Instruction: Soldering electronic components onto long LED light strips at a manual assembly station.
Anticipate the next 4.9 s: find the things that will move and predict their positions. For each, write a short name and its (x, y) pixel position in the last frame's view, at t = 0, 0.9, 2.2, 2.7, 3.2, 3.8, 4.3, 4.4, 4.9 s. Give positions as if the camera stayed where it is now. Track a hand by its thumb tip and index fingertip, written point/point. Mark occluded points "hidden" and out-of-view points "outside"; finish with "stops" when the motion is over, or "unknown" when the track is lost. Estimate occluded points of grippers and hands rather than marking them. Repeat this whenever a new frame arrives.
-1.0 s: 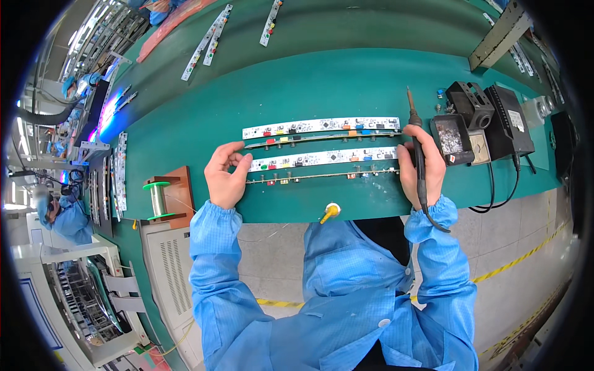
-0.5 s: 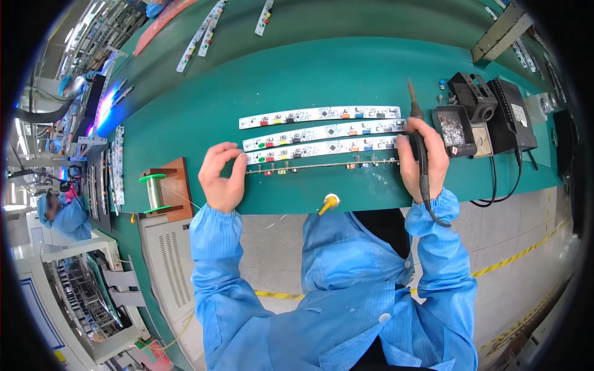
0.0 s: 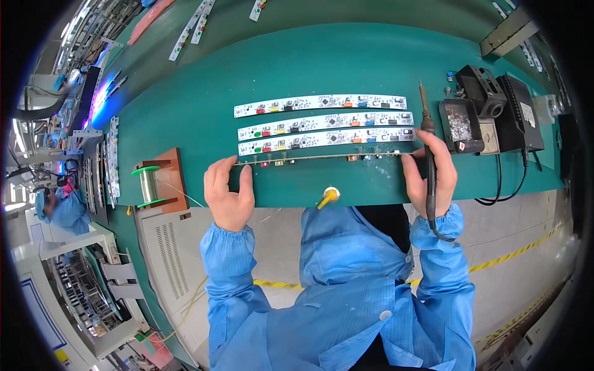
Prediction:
black soldering iron: (429, 148) (444, 153) (456, 184) (479, 171) (476, 166) (499, 157) (496, 162) (497, 165) (501, 170)
thin solder wire: (190, 198) (213, 211) (282, 226) (374, 194) stops
small electronic component: (447, 91) (447, 91) (447, 91) (447, 91) (458, 114) (473, 154) (469, 165) (467, 163) (472, 159)
left hand: (243, 168)/(235, 158) (311, 206)/(316, 189) (357, 223)/(360, 215) (413, 124)/(424, 116) (434, 92)/(437, 89) (465, 157)/(475, 149) (463, 171)/(470, 160) (462, 169)/(468, 157) (462, 170)/(470, 154)
right hand: (412, 156)/(424, 131) (424, 153)/(437, 132) (433, 200)/(457, 180) (458, 180)/(480, 166) (453, 179)/(477, 165) (464, 170)/(501, 152) (460, 174)/(499, 159) (460, 173)/(499, 163) (466, 170)/(506, 167)

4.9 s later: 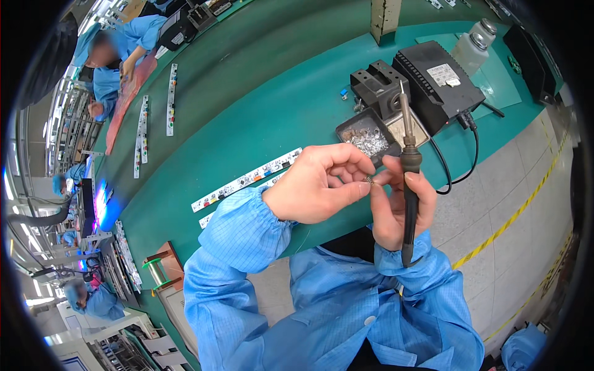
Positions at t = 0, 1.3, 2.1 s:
small electronic component: (368, 180) (369, 190) (368, 194)
left hand: (362, 196)/(369, 174) (362, 207)/(367, 188) (364, 208)/(368, 197)
right hand: (374, 189)/(406, 171) (376, 194)/(411, 182) (377, 198)/(412, 184)

